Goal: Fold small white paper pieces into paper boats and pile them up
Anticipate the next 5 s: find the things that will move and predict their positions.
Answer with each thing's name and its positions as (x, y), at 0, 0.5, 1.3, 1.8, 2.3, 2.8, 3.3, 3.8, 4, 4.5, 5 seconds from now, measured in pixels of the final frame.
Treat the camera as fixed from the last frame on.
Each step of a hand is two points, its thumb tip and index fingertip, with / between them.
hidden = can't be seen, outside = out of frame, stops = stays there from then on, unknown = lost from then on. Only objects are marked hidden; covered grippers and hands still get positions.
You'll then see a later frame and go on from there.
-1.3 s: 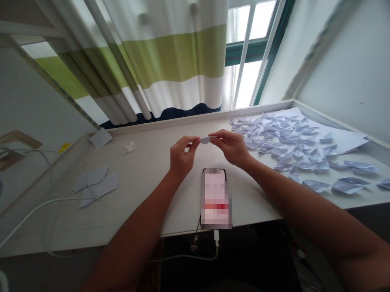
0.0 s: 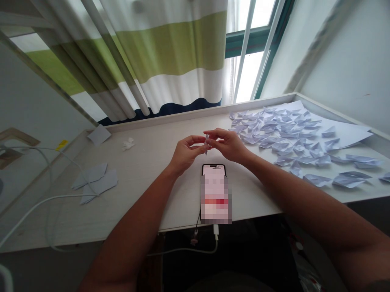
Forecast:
left hand: (212, 147)/(206, 141) (209, 147)/(208, 137) (206, 142)/(204, 135) (203, 140)/(199, 134) (207, 143)/(198, 133) (213, 142)/(208, 146) (209, 143)/(209, 148) (201, 141)/(204, 140) (204, 143)/(207, 137) (209, 139)/(201, 142) (208, 137)/(201, 141)
right hand: (205, 141)/(202, 135) (204, 145)/(203, 142) (206, 144)/(205, 142) (208, 140)/(199, 138) (204, 141)/(205, 140) (203, 143)/(204, 142) (203, 143)/(204, 141) (205, 142)/(209, 141) (201, 144)/(204, 147) (203, 143)/(207, 150) (207, 136)/(209, 147)

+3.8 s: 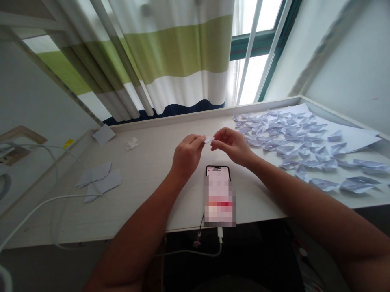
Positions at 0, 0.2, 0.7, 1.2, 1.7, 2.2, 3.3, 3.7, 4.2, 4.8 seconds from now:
small folded white paper: (208, 140) (211, 141) (209, 143) (211, 144) (210, 139) (212, 140) (210, 141) (205, 141) (208, 143) (212, 148)
left hand: (206, 142)/(209, 141) (209, 144)/(212, 139) (214, 141)/(205, 143) (213, 138)/(205, 142) (210, 138)/(207, 139) (213, 141)/(208, 143) (211, 135)/(210, 138) (210, 139)/(209, 144) (212, 143)/(212, 146) (219, 148)/(220, 149)
right hand: (210, 143)/(214, 142) (207, 145)/(209, 148) (208, 145)/(212, 151) (213, 137)/(213, 149) (211, 142)/(210, 140) (210, 143)/(213, 146) (212, 142)/(213, 144) (208, 149)/(204, 148) (209, 151)/(207, 150) (211, 142)/(215, 147)

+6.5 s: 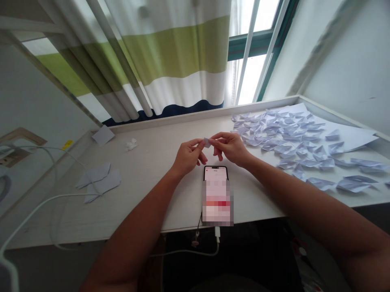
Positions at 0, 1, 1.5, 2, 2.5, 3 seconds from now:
right hand: (209, 140)/(209, 144) (209, 144)/(207, 143) (210, 145)/(208, 147) (206, 145)/(208, 148) (204, 148)/(207, 149) (206, 145)/(208, 142)

